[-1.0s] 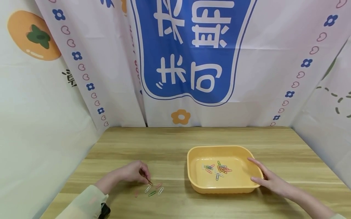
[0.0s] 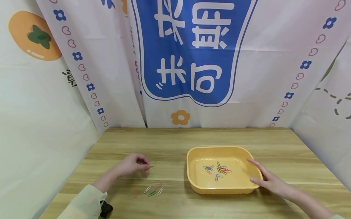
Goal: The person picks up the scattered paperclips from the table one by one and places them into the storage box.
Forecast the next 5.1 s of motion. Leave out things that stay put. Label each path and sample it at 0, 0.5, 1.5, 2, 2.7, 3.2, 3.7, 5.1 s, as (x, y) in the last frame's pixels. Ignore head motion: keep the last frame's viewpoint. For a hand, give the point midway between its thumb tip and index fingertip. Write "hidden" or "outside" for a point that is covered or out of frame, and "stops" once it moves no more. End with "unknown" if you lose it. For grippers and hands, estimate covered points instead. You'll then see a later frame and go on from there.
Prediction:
red paperclip: (151, 167) (156, 159) (189, 149) (207, 150) (217, 162) (214, 166) stops
left hand: (145, 167) (151, 158) (181, 148) (200, 149) (212, 161) (207, 158) (179, 161) (134, 190)

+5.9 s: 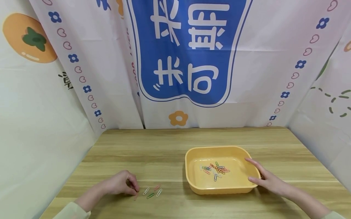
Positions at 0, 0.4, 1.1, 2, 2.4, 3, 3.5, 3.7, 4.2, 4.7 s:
pink paperclip: (137, 196) (137, 197) (137, 196) (140, 193) (138, 185) (145, 159) (170, 146) (180, 144) (208, 147) (222, 162)
left hand: (133, 192) (133, 193) (133, 195) (134, 191) (132, 182) (138, 157) (163, 145) (174, 143) (200, 147) (215, 160)

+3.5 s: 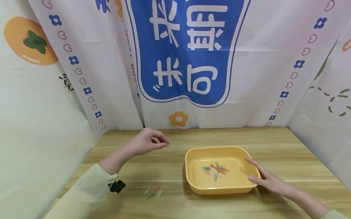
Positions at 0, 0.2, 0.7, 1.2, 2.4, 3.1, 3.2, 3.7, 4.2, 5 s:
pink paperclip: (169, 146) (180, 144) (207, 147) (222, 162) hidden hidden hidden hidden hidden hidden
left hand: (163, 146) (174, 143) (200, 147) (215, 160) (172, 159) (143, 186) (143, 188) stops

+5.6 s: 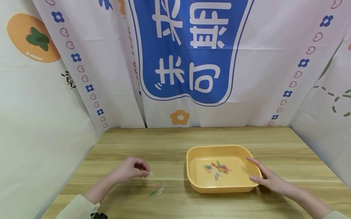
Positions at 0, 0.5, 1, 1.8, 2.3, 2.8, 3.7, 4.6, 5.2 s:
white paperclip: (151, 173) (159, 161) (179, 152) (208, 150) (216, 162) hidden hidden hidden hidden
left hand: (145, 173) (152, 162) (172, 153) (201, 150) (210, 160) (208, 158) (153, 175) (147, 192) (147, 193)

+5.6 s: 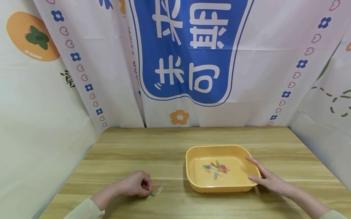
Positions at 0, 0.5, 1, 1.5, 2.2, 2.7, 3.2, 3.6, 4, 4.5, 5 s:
green paperclip: (152, 195) (151, 182) (157, 165) (175, 151) (204, 146) (223, 157) (229, 162) (226, 166) stops
left hand: (145, 192) (144, 180) (151, 164) (168, 151) (198, 146) (216, 155) (222, 160) (222, 160) (214, 161) (190, 162) (163, 167)

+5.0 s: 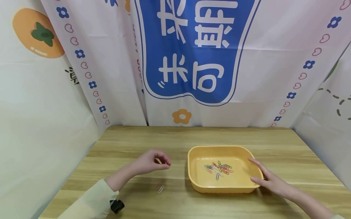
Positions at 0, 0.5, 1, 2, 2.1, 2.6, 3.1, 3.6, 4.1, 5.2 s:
pink paperclip: (160, 184) (160, 184) (161, 183) (162, 183) (162, 183) (161, 182) (158, 169) (166, 163) (185, 150) (225, 154)
left hand: (165, 166) (155, 182) (156, 183) (156, 182) (156, 182) (154, 181) (152, 166) (160, 162) (178, 149) (218, 153)

